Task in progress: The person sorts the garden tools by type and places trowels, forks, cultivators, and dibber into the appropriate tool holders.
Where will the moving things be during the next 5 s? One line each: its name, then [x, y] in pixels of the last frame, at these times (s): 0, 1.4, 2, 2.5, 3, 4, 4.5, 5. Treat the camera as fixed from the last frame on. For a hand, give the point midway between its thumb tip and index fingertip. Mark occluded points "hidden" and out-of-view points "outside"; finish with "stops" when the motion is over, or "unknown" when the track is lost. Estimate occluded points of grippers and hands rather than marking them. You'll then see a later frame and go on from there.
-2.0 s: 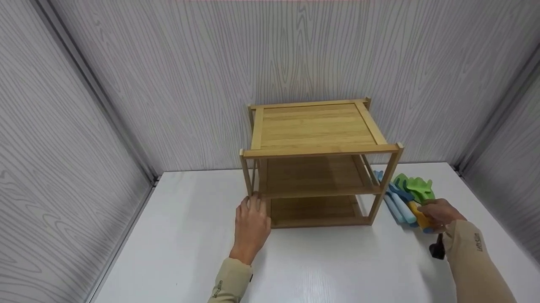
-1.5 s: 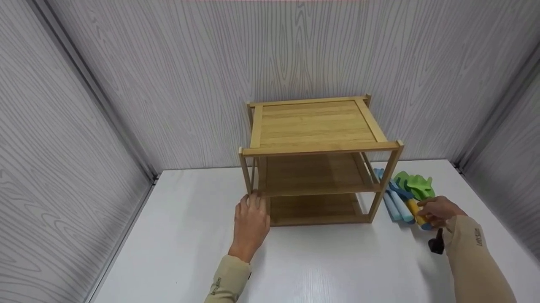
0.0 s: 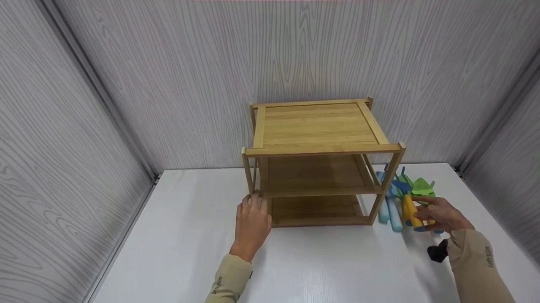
dark blue cultivator with yellow handle: [407, 196] [410, 189] [411, 193] [415, 196] [413, 197] [384, 202] [371, 200] [357, 198]
right hand: [411, 201] [410, 198] [407, 202] [408, 206] [406, 208] [382, 211] [370, 210] [358, 207]

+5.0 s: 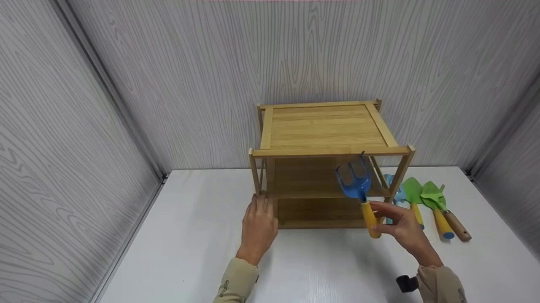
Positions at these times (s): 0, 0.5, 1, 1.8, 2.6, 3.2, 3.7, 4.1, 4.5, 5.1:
dark blue cultivator with yellow handle: [364, 201] [356, 199] [342, 194] [327, 188] [318, 185] [313, 172] [311, 159] [306, 147] [301, 140] [296, 129]
right hand: [365, 210] [358, 208] [346, 203] [332, 200] [324, 197] [317, 187] [314, 174] [308, 160] [302, 151] [296, 133]

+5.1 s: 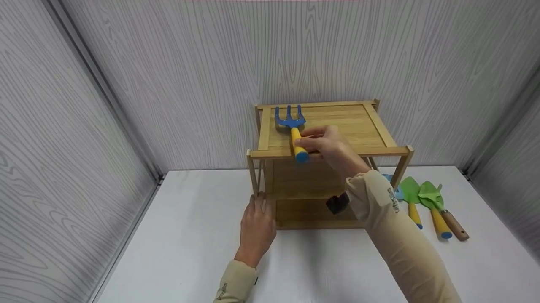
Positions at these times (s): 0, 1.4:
dark blue cultivator with yellow handle: [294, 130] [285, 124]
right hand: [294, 134] [301, 125]

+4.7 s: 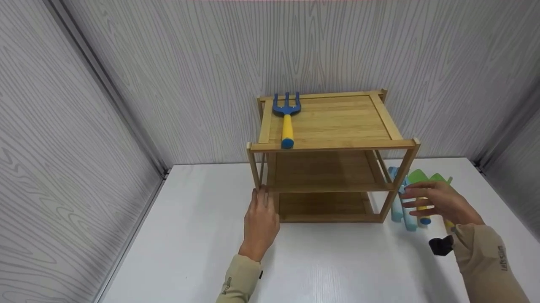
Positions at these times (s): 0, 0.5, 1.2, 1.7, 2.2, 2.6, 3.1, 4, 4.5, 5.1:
right hand: [399, 187] [410, 183] [415, 181] [410, 185] [409, 186] [410, 190] [410, 191] [403, 208] unknown

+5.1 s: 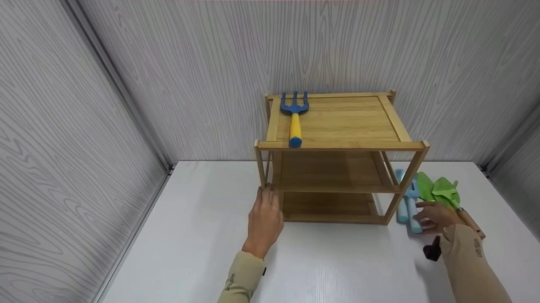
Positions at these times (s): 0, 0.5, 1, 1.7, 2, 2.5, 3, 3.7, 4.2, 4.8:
light blue cultivator: [410, 199] [417, 199] [418, 197] [417, 196] [417, 197] [421, 201] [422, 203] [426, 202] [430, 203] [432, 202]
right hand: [413, 207] [418, 208] [417, 207] [417, 206] [416, 207] [417, 212] [417, 215] [421, 214] stops

